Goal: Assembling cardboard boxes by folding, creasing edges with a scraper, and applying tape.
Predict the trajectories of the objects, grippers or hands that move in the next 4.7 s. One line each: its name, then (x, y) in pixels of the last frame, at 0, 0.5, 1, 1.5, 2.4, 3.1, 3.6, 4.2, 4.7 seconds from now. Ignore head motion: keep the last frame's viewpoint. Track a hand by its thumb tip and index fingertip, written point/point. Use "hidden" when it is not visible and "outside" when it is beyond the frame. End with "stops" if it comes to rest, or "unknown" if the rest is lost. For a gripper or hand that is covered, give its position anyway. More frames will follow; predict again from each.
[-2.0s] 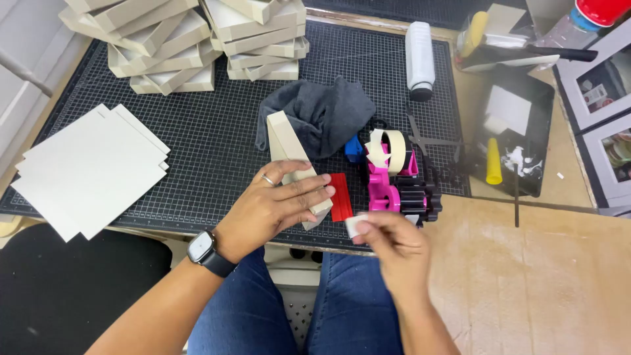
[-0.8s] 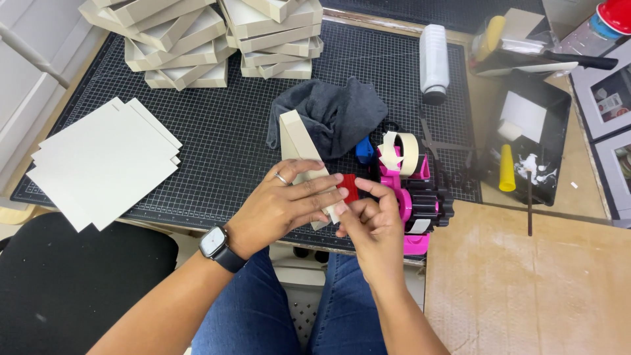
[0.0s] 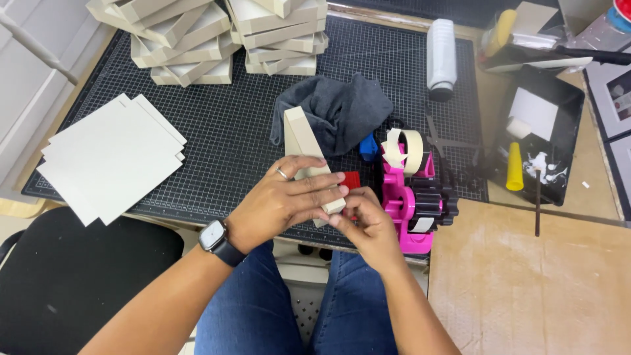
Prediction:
shallow cardboard box tray: (309, 161) (309, 160) (287, 173) (268, 177) (308, 184) (306, 180) (283, 166) (241, 156) (259, 182)
red plastic scraper: (350, 181) (350, 181) (355, 189) (339, 215) (221, 298) (257, 278) (287, 267) (334, 244) (323, 227)
left hand: (331, 218)/(346, 191) (328, 222)/(347, 191) (297, 224)/(309, 208) (256, 221)/(239, 215) (299, 233)/(286, 228) (314, 234)/(298, 224) (318, 224)/(306, 224) (296, 208)/(299, 215) (301, 225)/(302, 215)
right hand: (332, 217)/(340, 211) (335, 209)/(337, 211) (344, 201)/(353, 181) (356, 210)/(363, 200) (330, 232)/(309, 225) (340, 223)/(321, 211) (341, 222)/(333, 205) (346, 222)/(346, 201) (324, 218)/(329, 204)

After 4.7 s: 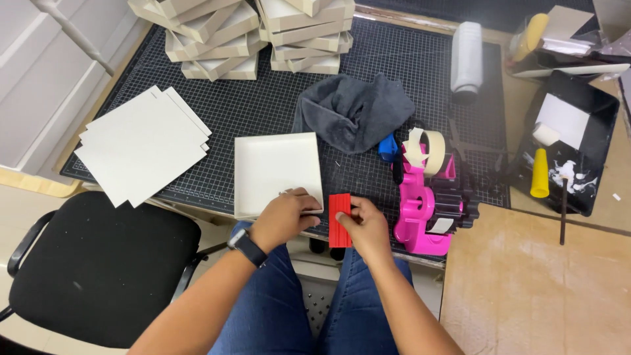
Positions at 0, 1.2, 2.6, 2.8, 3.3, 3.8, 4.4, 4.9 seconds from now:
shallow cardboard box tray: (278, 175) (279, 174) (291, 183) stops
red plastic scraper: (340, 220) (332, 221) (355, 212) (354, 208) stops
left hand: (317, 219)/(318, 209) (315, 196)/(320, 211) (328, 189)/(340, 185) (336, 188)/(348, 190) (345, 187)/(348, 190) (348, 185)/(347, 190) (344, 180)/(348, 194) (343, 180)/(348, 194)
right hand: (339, 214)/(345, 200) (332, 214)/(332, 211) (356, 204)/(366, 204) (352, 199)/(362, 199) stops

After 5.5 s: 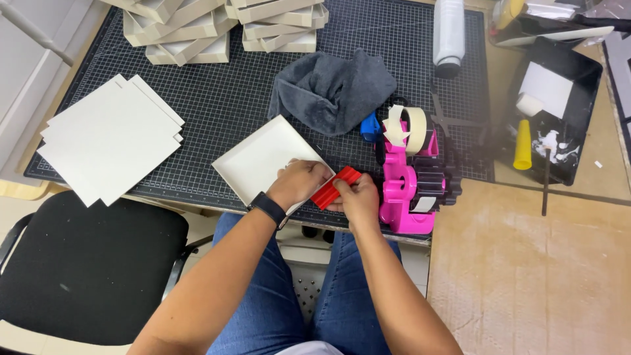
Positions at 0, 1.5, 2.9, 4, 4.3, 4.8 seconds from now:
shallow cardboard box tray: (272, 167) (285, 166) outside stops
red plastic scraper: (335, 187) (343, 213) (342, 213) (324, 150) (324, 150) hidden
notched cardboard box blank: (108, 140) (108, 140) (108, 140) (106, 106) (241, 146) (305, 183)
left hand: (322, 166)/(331, 179) (309, 158)/(315, 139) outside outside (97, 150)/(123, 152) (206, 183)/(228, 175)
right hand: (335, 178)/(342, 179) (345, 206)/(352, 205) (345, 210)/(350, 206) (321, 201)/(320, 196) (304, 196)/(305, 165) (343, 198)/(352, 169)

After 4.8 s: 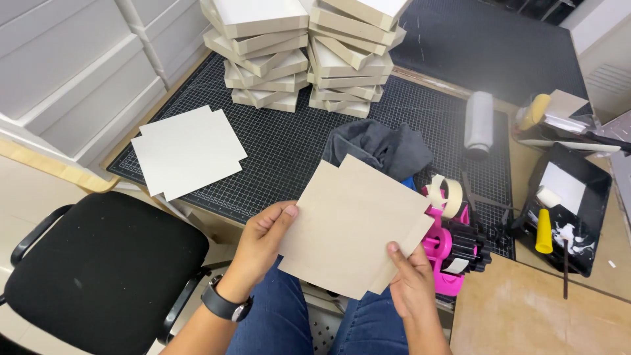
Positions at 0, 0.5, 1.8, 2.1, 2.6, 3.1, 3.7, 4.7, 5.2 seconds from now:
notched cardboard box blank: (353, 227) (350, 213) (389, 203) (380, 205) (367, 223) (367, 216) (382, 232) (375, 224) (377, 218)
thin dark glue brush: (566, 267) (566, 267) (566, 267) (566, 267) (566, 267) (566, 267) (566, 267) (566, 267) (613, 272)
left hand: (293, 210)/(307, 207) (318, 202)/(323, 193) (339, 203)/(343, 190) (342, 212)/(347, 193) (322, 208)/(330, 194) (325, 207)/(327, 194) (392, 226)/(422, 188) (385, 223)/(404, 203) (391, 229)/(412, 207)
right hand: (393, 247)/(400, 223) (397, 237)/(423, 218) (366, 253)/(360, 242) (381, 261)/(375, 246) (411, 240)/(413, 215) (402, 227)/(414, 214) (399, 237)/(408, 224) (575, 302)/(601, 282) (617, 265)/(608, 260)

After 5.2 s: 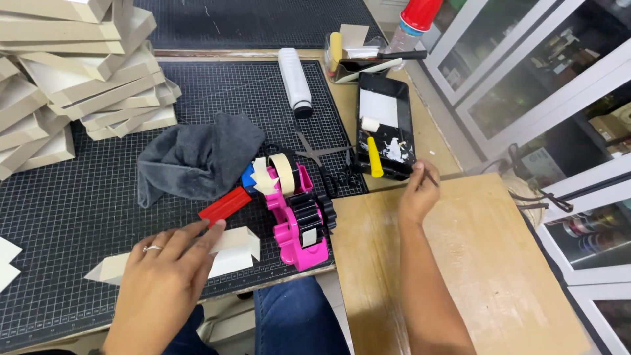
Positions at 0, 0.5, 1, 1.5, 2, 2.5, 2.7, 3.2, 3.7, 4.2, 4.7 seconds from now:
notched cardboard box blank: (187, 256) (188, 259) (186, 265) (190, 267) (190, 269) stops
thin dark glue brush: (424, 173) (424, 169) (439, 183) (342, 255) (340, 251) (343, 257) (343, 258) (350, 261) (356, 256) (358, 259) (347, 253)
left hand: (213, 257)/(222, 223) (212, 252)/(219, 225) (218, 242)/(210, 236) (221, 245)/(213, 243) (222, 245)/(214, 243) (221, 247)/(214, 244) stops
right hand: (423, 166)/(418, 164) (422, 163)/(415, 162) (445, 176)/(435, 178) (350, 247)/(337, 246) (348, 244)/(336, 242) (349, 250)/(336, 249) (349, 252)/(336, 252) (358, 253)/(342, 253) (366, 247)/(352, 249) (367, 249)/(353, 253) (355, 245)/(342, 247)

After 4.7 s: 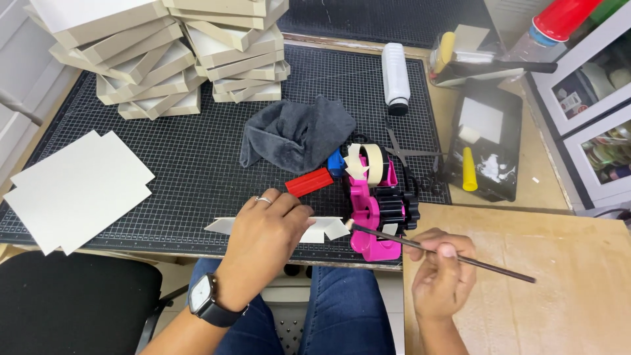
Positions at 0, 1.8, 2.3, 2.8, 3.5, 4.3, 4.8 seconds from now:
notched cardboard box blank: (282, 229) (252, 201) (265, 198) (279, 201) (283, 201) stops
thin dark glue brush: (441, 253) (530, 162) (543, 187) (537, 188) (405, 273) (392, 273) (400, 276)
left hand: (313, 219)/(306, 214) (243, 172)/(233, 122) (254, 173)/(262, 172) (280, 188)/(277, 175) (287, 179)/(282, 169) stops
right hand: (446, 248)/(430, 247) (556, 185)/(544, 184) (540, 179)/(532, 177) (530, 181)/(523, 180) (412, 282)/(401, 267) (394, 280)/(385, 266) (404, 284)/(394, 270)

